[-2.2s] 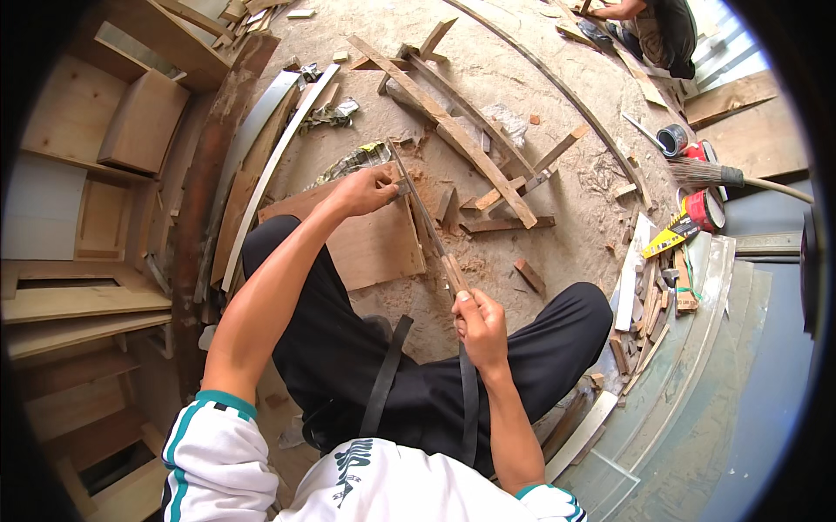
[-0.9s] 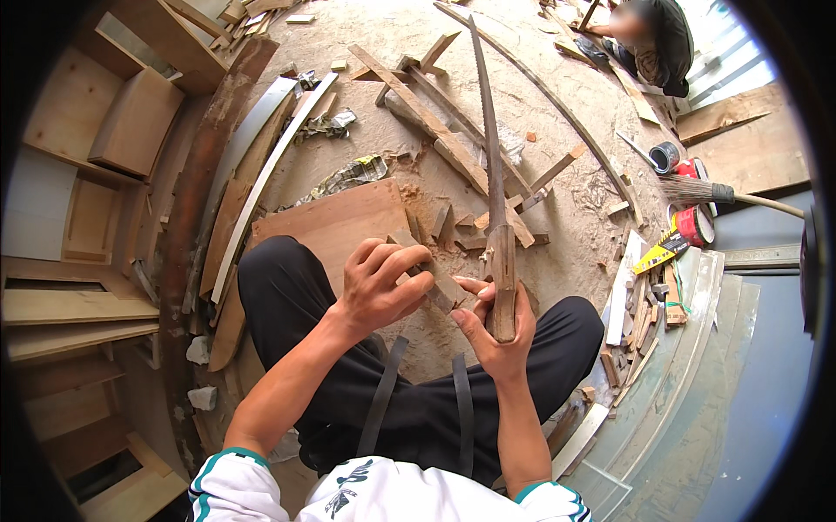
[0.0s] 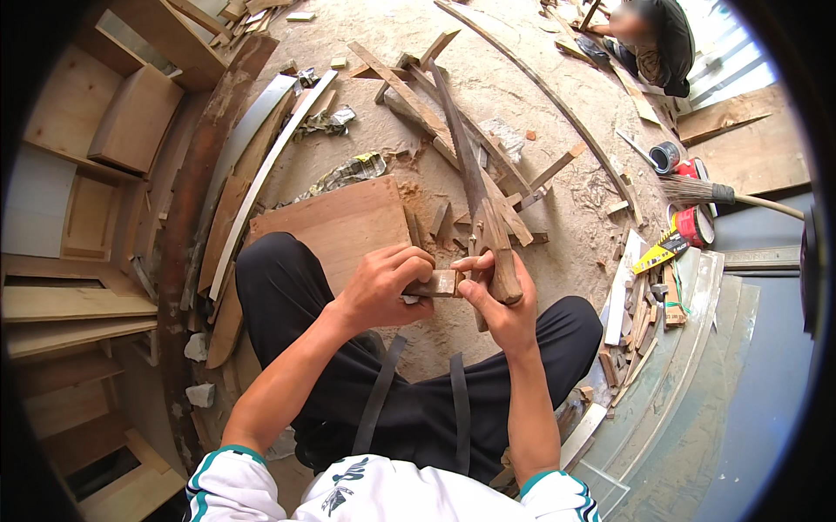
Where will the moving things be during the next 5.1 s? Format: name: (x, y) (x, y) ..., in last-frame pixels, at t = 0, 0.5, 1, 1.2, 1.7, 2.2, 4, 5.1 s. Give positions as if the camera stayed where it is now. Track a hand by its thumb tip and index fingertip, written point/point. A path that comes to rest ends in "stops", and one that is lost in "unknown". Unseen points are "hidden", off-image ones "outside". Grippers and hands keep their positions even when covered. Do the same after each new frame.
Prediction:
hand saw with wooden handle: (481, 196) (460, 204) (473, 211) (467, 204) (426, 222) (431, 239) (616, 244) (541, 178)
short wooden block: (435, 283) (432, 281) (403, 218) (397, 216) (393, 211) (400, 213) (384, 224) hidden
long dark wooden batten: (517, 239) (517, 239) (517, 239) (517, 239) (517, 239) (517, 239) (532, 289) (365, 245)
left hand: (425, 298)/(422, 279) (424, 294)/(419, 271) (399, 233)/(389, 218) (398, 231)/(384, 215) (381, 195)/(369, 194) (386, 195)/(376, 192) (490, 298)/(485, 274) (322, 270)/(319, 251)
right hand: (465, 284)/(480, 266) (468, 272)/(475, 261) (488, 263)/(474, 269) (485, 258)/(473, 264) (452, 282)/(440, 286) (441, 282)/(438, 290) (612, 293)/(595, 298) (542, 221)/(524, 229)

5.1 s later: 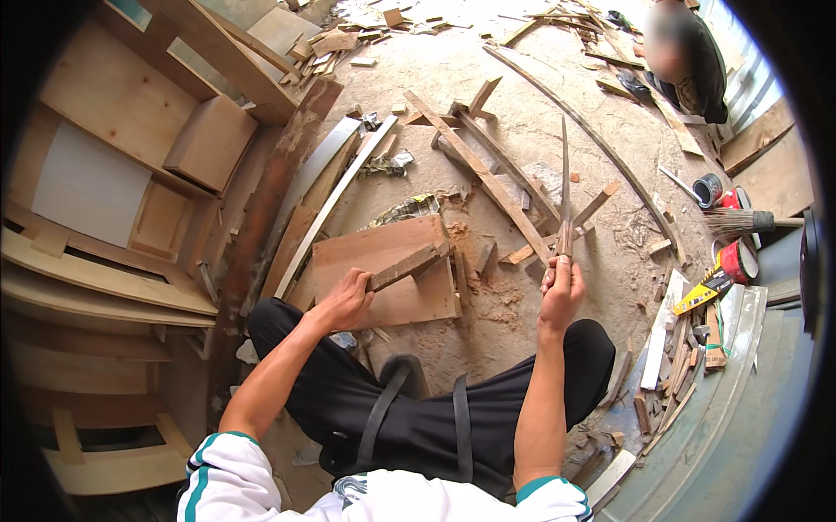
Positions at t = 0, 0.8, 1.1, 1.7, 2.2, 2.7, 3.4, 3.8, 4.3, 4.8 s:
hand saw with wooden handle: (566, 215) (563, 217) (561, 220) (534, 228) (486, 251) (485, 210) (483, 225) (471, 245) (458, 212) (485, 242)
long dark wooden batten: (402, 269) (390, 274) (390, 277) (393, 275) (395, 285) (396, 279) (394, 281) (396, 293) (370, 266) (366, 270)
left hand: (372, 293)/(371, 276) (431, 271)/(419, 251) (432, 273)/(424, 250) (421, 231)/(416, 247) (423, 251)/(419, 269) (431, 244)/(424, 259) (432, 242)/(427, 262) (423, 238)/(421, 265) (402, 230)/(397, 229) (443, 240)/(435, 250)
right hand: (566, 257)/(551, 264) (564, 260)/(550, 268) (562, 264)/(548, 274) (542, 281)/(529, 293) (460, 295)/(468, 303) (463, 250)/(471, 245) (469, 277)/(475, 274) (450, 302)/(464, 306) (466, 258)/(469, 253) (469, 294)/(480, 293)

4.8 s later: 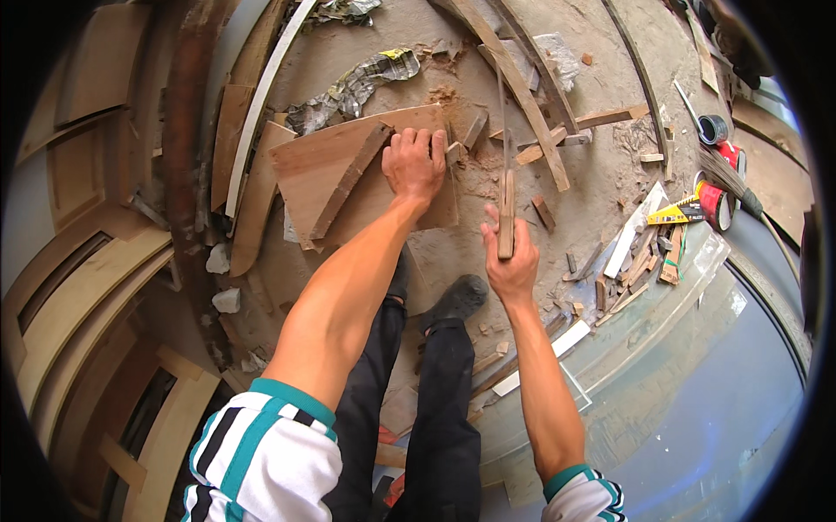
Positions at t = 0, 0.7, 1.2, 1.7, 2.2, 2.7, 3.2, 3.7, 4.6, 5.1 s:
hand saw with wooden handle: (506, 163) (486, 236) (492, 241) (487, 243) (486, 245) (479, 247) (485, 221) (473, 177) (481, 172) (474, 150)
left hand: (441, 133)/(428, 140) (444, 166)/(436, 155) (447, 166)/(437, 155) (438, 156)/(430, 153) (437, 126)/(425, 138) (435, 126)/(426, 130) (421, 131)/(405, 105) (423, 130)/(409, 107) stops
right hand: (485, 226)/(497, 224) (495, 306)/(486, 307) (499, 316)/(493, 322) (495, 313)/(488, 322) (492, 324)/(485, 327) (483, 325)/(475, 333) (489, 301)/(481, 322) (476, 227)/(480, 248) (486, 222)/(486, 242) (481, 182)/(479, 204)

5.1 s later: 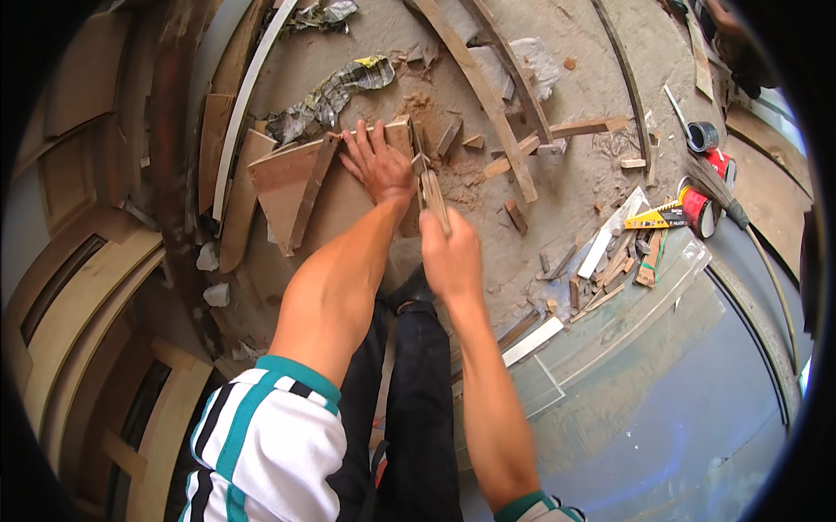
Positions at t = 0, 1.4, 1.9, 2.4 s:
hand saw with wooden handle: (427, 180) (428, 208) (446, 274) (441, 264)
right hand: (431, 213)/(432, 229) (423, 255)/(426, 262) (446, 351)/(450, 366) (442, 343)/(442, 349)

